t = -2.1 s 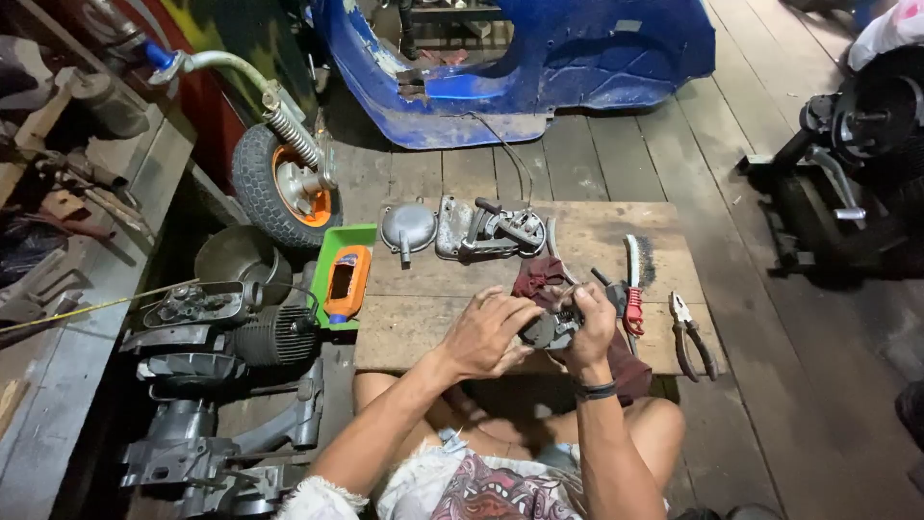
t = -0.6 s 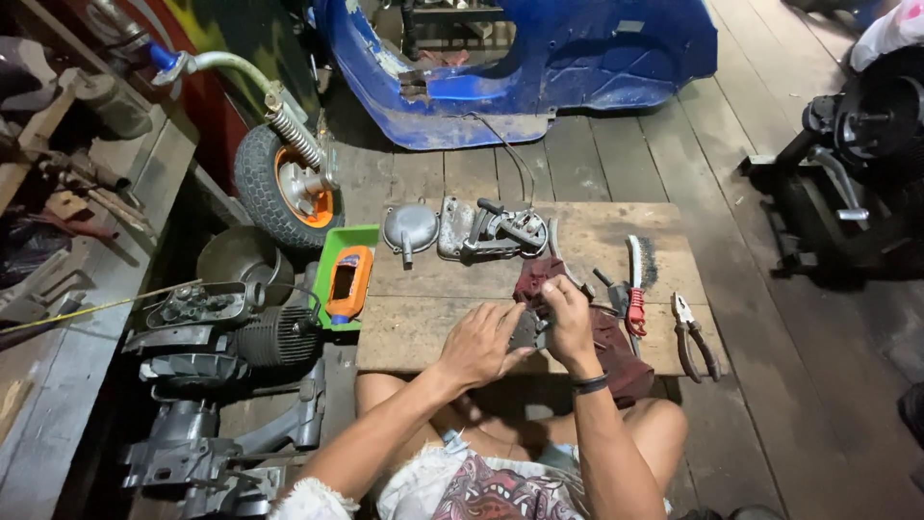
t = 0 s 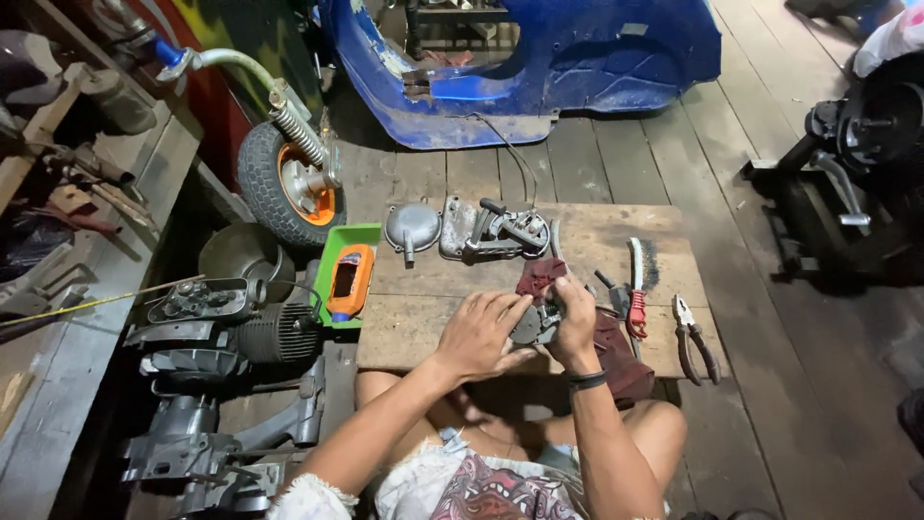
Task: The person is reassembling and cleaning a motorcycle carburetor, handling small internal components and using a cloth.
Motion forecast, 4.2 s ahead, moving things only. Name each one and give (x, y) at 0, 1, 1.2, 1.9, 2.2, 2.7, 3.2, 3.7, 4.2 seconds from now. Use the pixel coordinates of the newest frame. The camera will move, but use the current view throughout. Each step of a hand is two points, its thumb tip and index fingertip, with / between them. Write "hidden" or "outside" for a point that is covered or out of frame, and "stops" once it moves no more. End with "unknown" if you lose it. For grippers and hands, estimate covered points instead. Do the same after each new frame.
grey metal carburetor assembly with round disc: (536, 324) (537, 317) (531, 316) (534, 312) (531, 320) (519, 313) (528, 315) stops
left hand: (533, 352)/(532, 294) (538, 342)/(520, 295) (541, 338)/(508, 303) (528, 341)/(509, 289) (532, 345)/(519, 299) (536, 335)/(496, 297) (528, 338)/(513, 295) (535, 326)/(504, 289) (511, 342)/(523, 285)

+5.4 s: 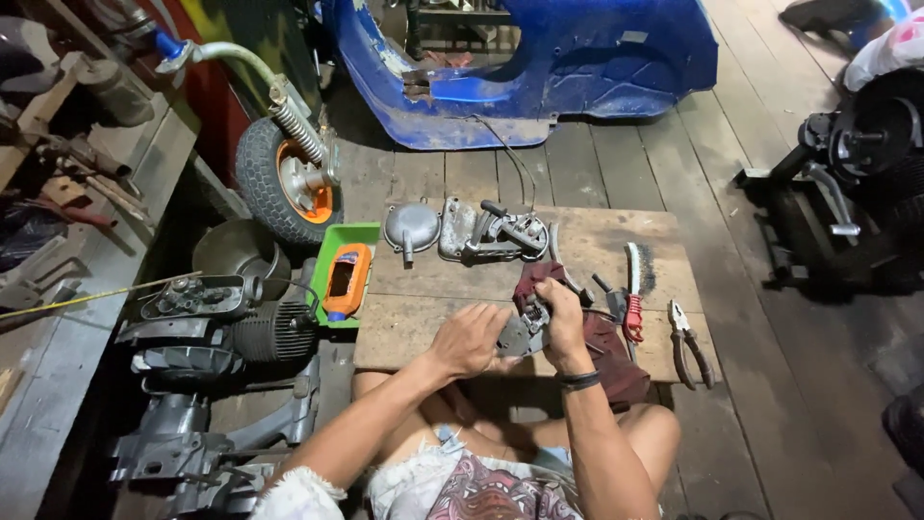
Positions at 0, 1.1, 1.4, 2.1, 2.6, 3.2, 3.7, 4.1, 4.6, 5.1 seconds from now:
grey metal carburetor assembly with round disc: (523, 331) (517, 318) (516, 310) (516, 308) (527, 307) (522, 306) (522, 309) (519, 319) (512, 328) (508, 324)
left hand: (518, 356)/(510, 309) (515, 340)/(502, 302) (519, 331)/(500, 298) (524, 328)/(488, 308) (524, 330)/(517, 281) (527, 327)/(503, 290) (519, 338)/(508, 284) (519, 344)/(508, 297) (513, 353)/(503, 309) (515, 342)/(495, 307)
right hand: (542, 282)/(545, 297) (547, 286)/(545, 304) (542, 292)/(535, 310) (552, 287)/(544, 304) (566, 282)/(558, 300) (560, 280)/(550, 296) (555, 283)/(548, 300) (542, 282)/(544, 304) (527, 285)/(530, 306) (534, 297)/(533, 318)

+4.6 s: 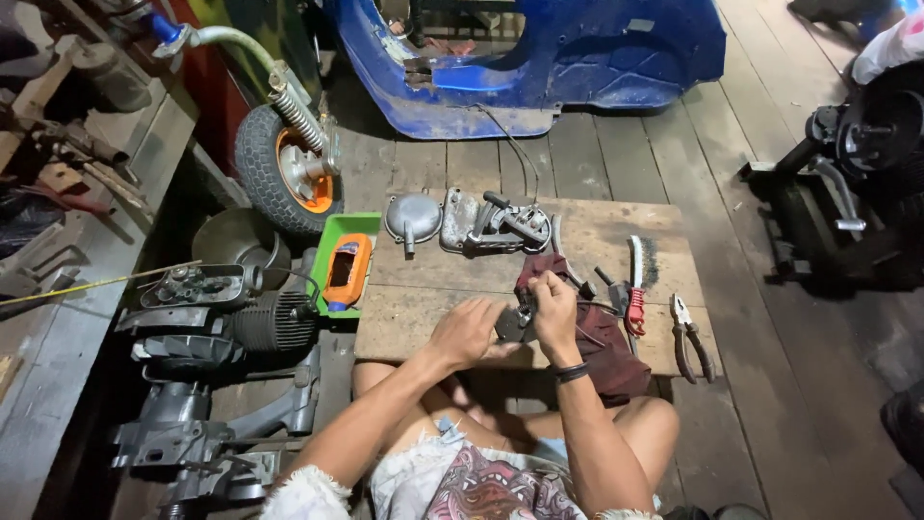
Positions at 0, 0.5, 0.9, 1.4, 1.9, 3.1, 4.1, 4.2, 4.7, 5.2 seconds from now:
grey metal carburetor assembly with round disc: (515, 322) (511, 318) (506, 343) (504, 389) (506, 399) (482, 338) (523, 310) (521, 308) (513, 312) (526, 311)
left hand: (516, 347)/(506, 303) (518, 336)/(497, 300) (514, 362)/(492, 322) (514, 409)/(492, 360) (512, 420)/(498, 371) (488, 358)/(456, 312) (529, 327)/(509, 281) (524, 324)/(507, 280) (516, 326)/(500, 285) (522, 324)/(509, 280)
right hand: (530, 279)/(533, 300) (538, 291)/(536, 311) (536, 318)/(531, 337) (537, 359)/(530, 376) (542, 370)/(532, 385) (512, 286)/(509, 302) (546, 276)/(541, 292) (542, 276)/(535, 287) (535, 284)/(526, 287) (542, 279)/(531, 279)

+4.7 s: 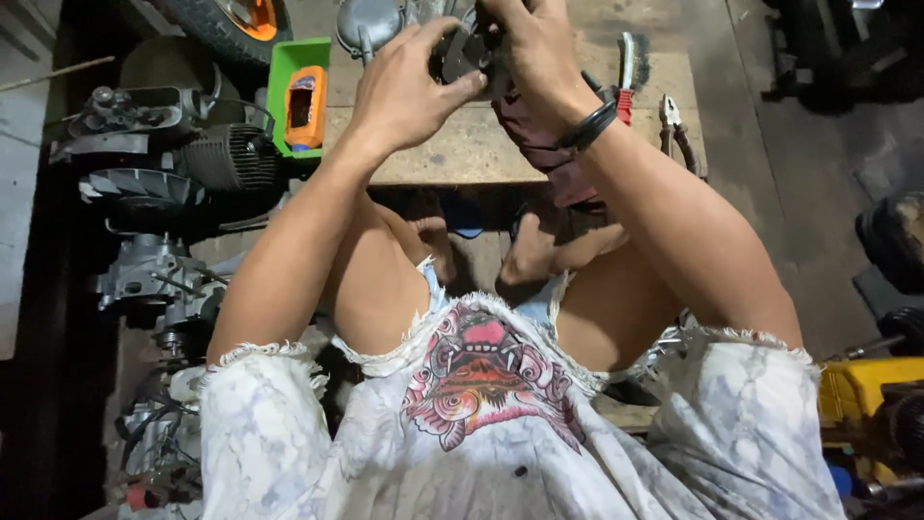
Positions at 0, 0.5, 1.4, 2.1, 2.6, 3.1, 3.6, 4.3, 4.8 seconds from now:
grey metal carburetor assembly with round disc: (468, 55) (484, 54) (492, 45) (483, 45) (474, 50) (469, 60) (478, 69) (460, 95) (469, 87)
left hand: (473, 80)/(452, 22) (481, 80)/(464, 18) (481, 77)/(471, 17) (485, 73)/(465, 11) (477, 78)/(454, 21) (481, 87)/(457, 36) (485, 95)/(466, 44) (467, 121)/(444, 63) (472, 112)/(452, 57)
right hand: outside/(483, 12) outside outside outside (493, 25)/(495, 26) (490, 53)/(500, 48) (497, 69)/(507, 59) (475, 98)/(481, 90) (484, 83)/(491, 80)

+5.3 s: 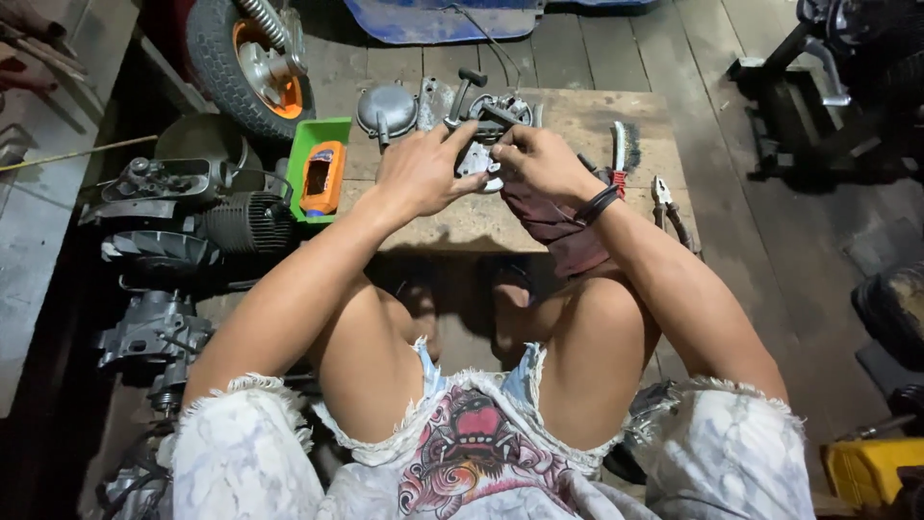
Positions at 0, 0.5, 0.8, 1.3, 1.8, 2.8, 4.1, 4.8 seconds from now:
grey metal carburetor assembly with round disc: (479, 163) (498, 154) (503, 147) (510, 113) (510, 96) (511, 101) (506, 93) (508, 82)
left hand: (481, 176)/(470, 127) (487, 179)/(493, 129) (505, 178)/(504, 122) (523, 138)/(500, 92) (524, 124)/(512, 71) (507, 121)/(499, 86) (506, 104)/(503, 71) (506, 107)/(490, 66)
right hand: (495, 153)/(499, 157) (518, 139)/(518, 151) (524, 119)/(525, 139) (536, 74)/(533, 97) (528, 64)/(531, 82) (541, 61)/(535, 79) (521, 67)/(525, 57) (536, 57)/(540, 48)

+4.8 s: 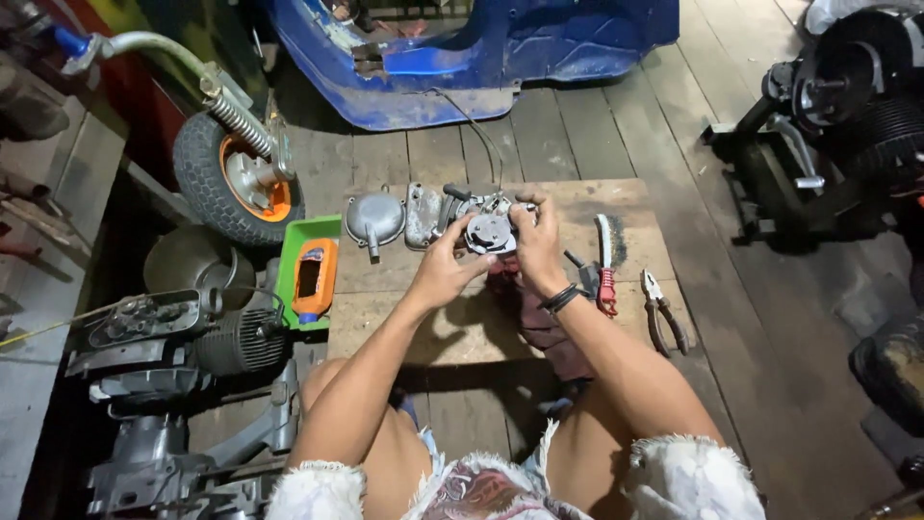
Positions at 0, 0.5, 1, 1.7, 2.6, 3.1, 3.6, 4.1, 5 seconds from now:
grey metal carburetor assembly with round disc: (492, 231) (485, 240) (462, 234) (474, 238) (489, 235) (492, 245) (498, 267) stops
left hand: (492, 261)/(474, 215) (491, 262)/(477, 221) (467, 230)/(470, 225) (494, 254)/(466, 214) (506, 256)/(471, 224) (503, 263)/(472, 226) (508, 281)/(486, 245) stops
right hand: (518, 206)/(520, 195) (501, 220)/(504, 221) (490, 239)/(489, 227) (499, 212)/(495, 217) (511, 205)/(517, 217) (501, 217)/(514, 222) (501, 229)/(511, 245) (500, 230)/(504, 241) (499, 237)/(507, 247)

